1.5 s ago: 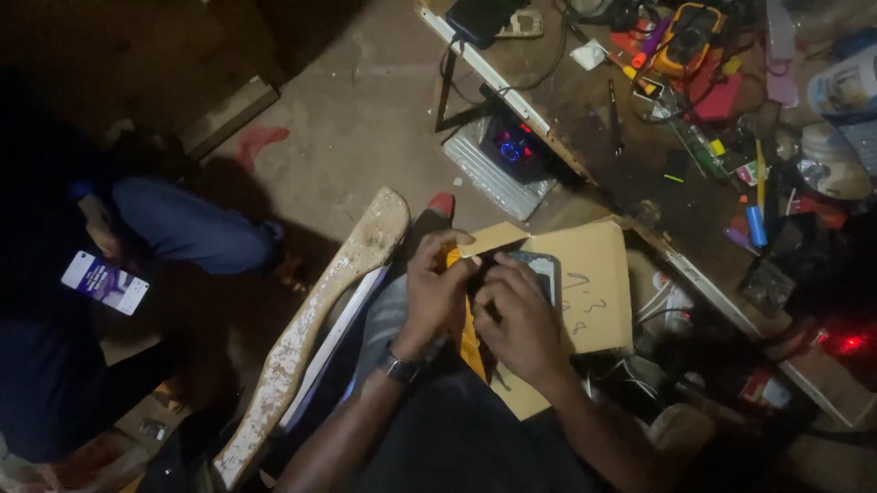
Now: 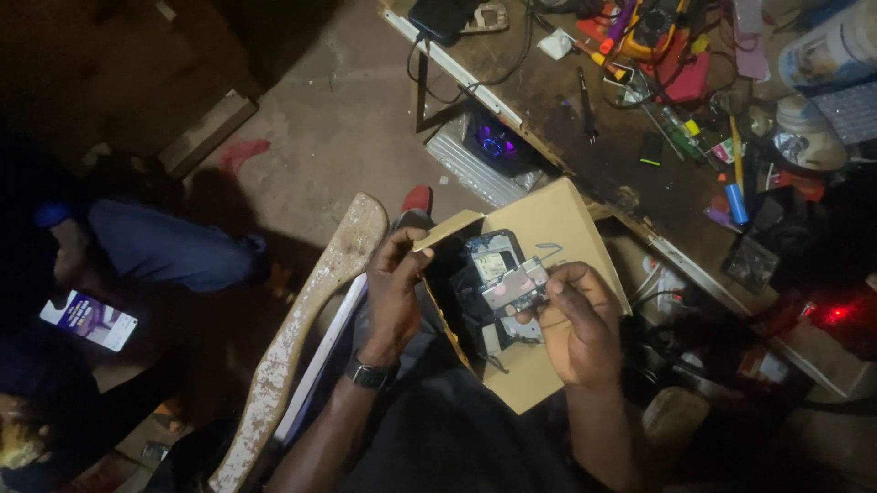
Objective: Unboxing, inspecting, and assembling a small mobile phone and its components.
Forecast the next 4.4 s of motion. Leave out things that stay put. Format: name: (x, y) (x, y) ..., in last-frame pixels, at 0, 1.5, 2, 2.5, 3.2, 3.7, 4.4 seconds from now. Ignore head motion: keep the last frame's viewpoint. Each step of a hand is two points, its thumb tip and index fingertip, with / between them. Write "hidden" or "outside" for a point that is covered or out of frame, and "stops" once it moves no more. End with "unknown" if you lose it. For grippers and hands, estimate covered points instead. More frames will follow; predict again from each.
open cardboard box: (515, 294) (508, 287) (511, 280) (498, 256) (446, 241) (453, 230) (441, 232)
small blue circuit board: (515, 288) (538, 306) (549, 298) (561, 276) (581, 157) (571, 117) (557, 101)
left hand: (436, 252)/(424, 229) (416, 257)/(412, 235) (423, 254)/(416, 232) (423, 243)/(407, 227) (368, 244)/(355, 233) (377, 226)/(365, 215) (361, 228)/(354, 219)
right hand: (557, 284)/(557, 283) (553, 312)/(570, 301) (568, 300)/(581, 285) (583, 273)/(593, 263) (598, 146)/(595, 141) (589, 107)/(581, 112) (577, 128)/(573, 117)

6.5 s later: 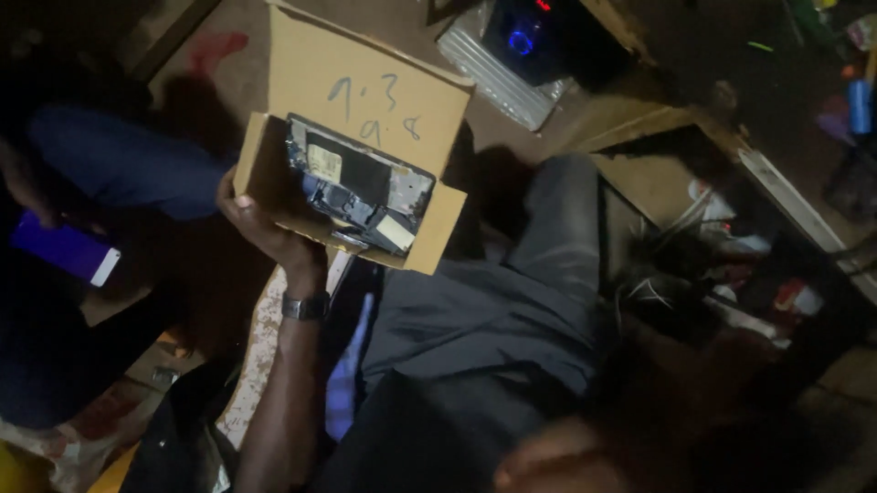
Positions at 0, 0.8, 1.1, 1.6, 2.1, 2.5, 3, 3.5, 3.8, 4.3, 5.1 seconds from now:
open cardboard box: (354, 162) (356, 155) (351, 157) (353, 153) (343, 131) (332, 120) stops
left hand: (240, 198)/(243, 167) (245, 205)/(231, 174) (248, 199)/(238, 173) (241, 191)/(248, 174) (238, 200)/(251, 172) (391, 289)/(393, 270) (467, 274)/(475, 269) (485, 295)/(482, 286) (483, 296)/(498, 277) (486, 322)/(499, 298) (462, 305)/(483, 282)
right hand: outside (495, 348)/(455, 353) (503, 329)/(475, 338) (499, 319)/(474, 324) (472, 293)/(458, 291) (423, 284)/(430, 295) (482, 279)/(491, 281) (496, 294)/(511, 297) (494, 304)/(503, 304) (501, 316)/(518, 319) (491, 305)/(496, 307)

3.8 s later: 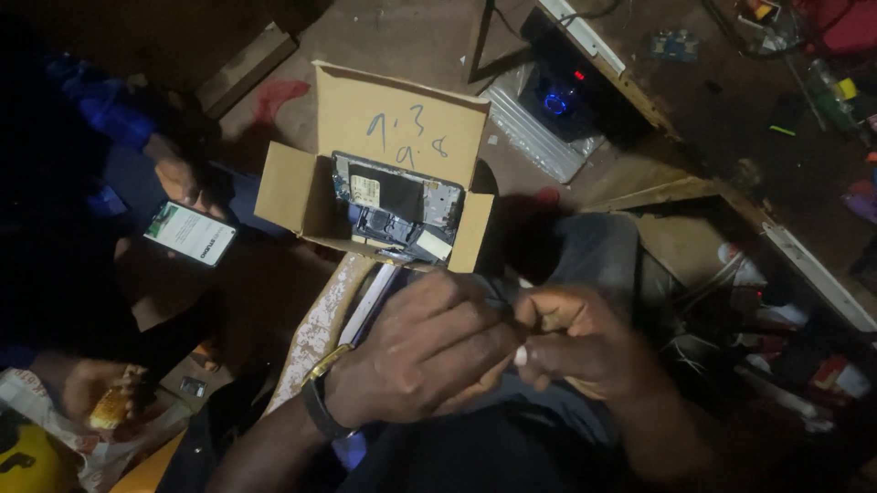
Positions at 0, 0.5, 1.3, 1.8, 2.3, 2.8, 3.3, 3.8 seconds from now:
left hand: (508, 347)/(522, 331) (510, 369)/(522, 350) (491, 353)/(509, 334) (472, 348)/(500, 320) (478, 356)/(499, 333) (481, 355)/(493, 340) stops
right hand: (516, 352)/(524, 354) (522, 365)/(537, 368) (513, 353)/(518, 355) (506, 339)/(512, 340) (503, 349)/(514, 351) (501, 353)/(501, 351) (501, 355)/(515, 357) (498, 352)/(503, 350)

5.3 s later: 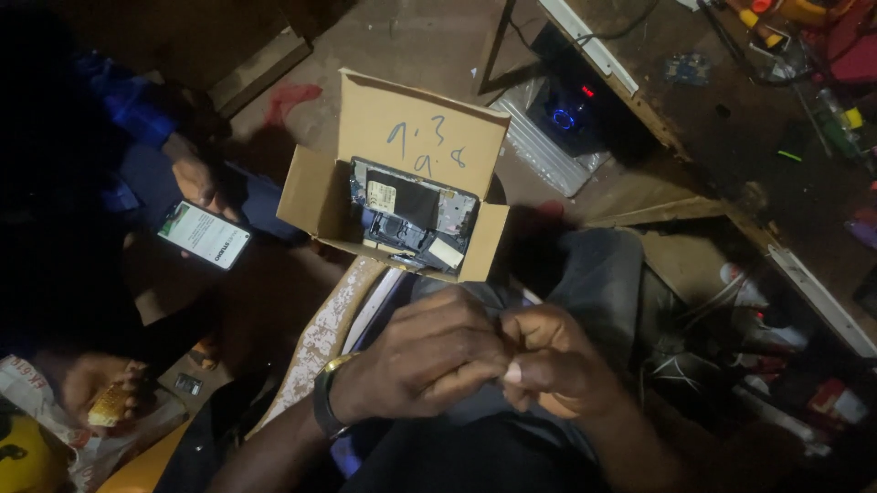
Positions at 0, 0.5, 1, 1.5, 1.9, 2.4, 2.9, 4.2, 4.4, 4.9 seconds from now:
stack of stripped phone frames with white label: (414, 203) (414, 203) (414, 203) (414, 203) (406, 206) (453, 170) (414, 239) (408, 267) stops
left hand: (500, 372)/(505, 363) (497, 350)/(499, 356) (476, 365)/(468, 339) (398, 254)/(404, 221) (402, 276)/(387, 252) (397, 272)/(385, 253) (398, 275)/(383, 261) (397, 278)/(384, 257) (394, 277)/(385, 260) (396, 277)/(387, 251)
right hand: (510, 371)/(511, 371) (499, 370)/(501, 372) (502, 356)/(511, 363) (473, 284)/(459, 281) (448, 229)/(462, 188) (504, 209)/(520, 199) (475, 261)/(474, 251) (429, 258)/(433, 240) (416, 255)/(430, 238) (435, 240)/(432, 203)

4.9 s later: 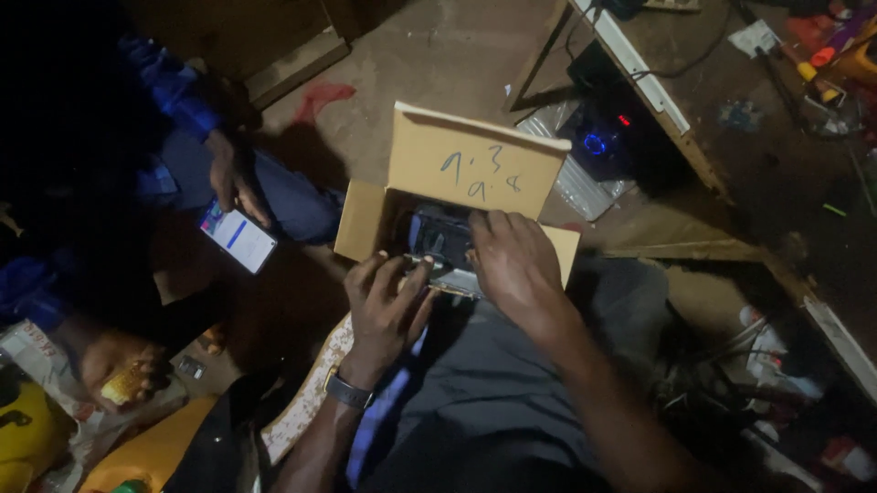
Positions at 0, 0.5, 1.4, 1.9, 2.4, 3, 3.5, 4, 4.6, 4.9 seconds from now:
stack of stripped phone frames with white label: (452, 279) (455, 279) (456, 259) (448, 264) (443, 257) (462, 212) (453, 211) (453, 215) (437, 221) (457, 216)
small black phone housing with screen window: hidden hidden hidden hidden hidden (455, 251) (444, 250) (409, 255) (438, 231) (458, 213)
left hand: (435, 289)/(431, 262) (439, 293)/(433, 262) (430, 287)/(431, 262) (425, 284)/(413, 259) (424, 284)/(408, 256) (426, 274)/(409, 250) (434, 268)/(421, 266) (380, 239)/(384, 229) (422, 213)/(397, 201) (396, 241)/(362, 212)
right hand: (474, 255)/(476, 219) (481, 242)/(480, 236) (480, 259)/(479, 219) (450, 299)/(458, 249) (462, 281)/(452, 234) (487, 234)/(495, 192) (473, 233)/(480, 199) (475, 235)/(476, 205) (444, 261)/(458, 215) (466, 245)/(475, 208)

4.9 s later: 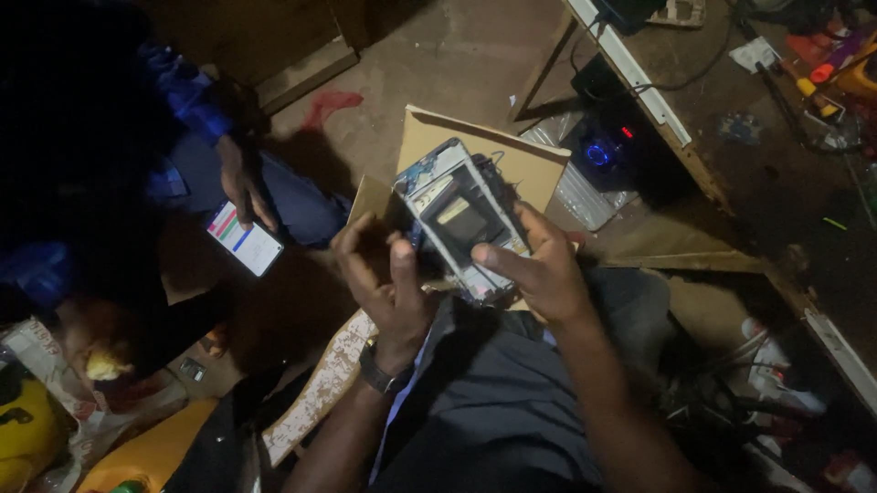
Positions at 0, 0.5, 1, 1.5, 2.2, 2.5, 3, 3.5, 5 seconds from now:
stack of stripped phone frames with white label: (462, 222) (395, 254) (358, 278) (345, 282) (361, 285) (386, 281) (388, 259) (380, 276) (381, 285)
small black phone housing with screen window: (463, 219) (368, 245) hidden hidden hidden (363, 272) hidden hidden hidden
small dark grey phone: hidden hidden (444, 249) (441, 264) (504, 214) (517, 214) (423, 262) (352, 296) (352, 304)
left hand: (402, 245)/(369, 216) (376, 242)/(373, 226) (322, 262)/(351, 242) (316, 264)/(338, 244) (334, 266)/(350, 243) (361, 276)/(365, 258) (382, 264)/(380, 245) (334, 282)/(338, 266) (336, 284)/(344, 279)
right hand: (470, 250)/(479, 214) (491, 233)/(493, 198) (469, 269)/(462, 253) (473, 276)/(459, 246) (512, 237)/(526, 206) (533, 220)/(550, 188) (436, 271)/(458, 247) (511, 239)/(492, 231) (416, 254)/(421, 248)

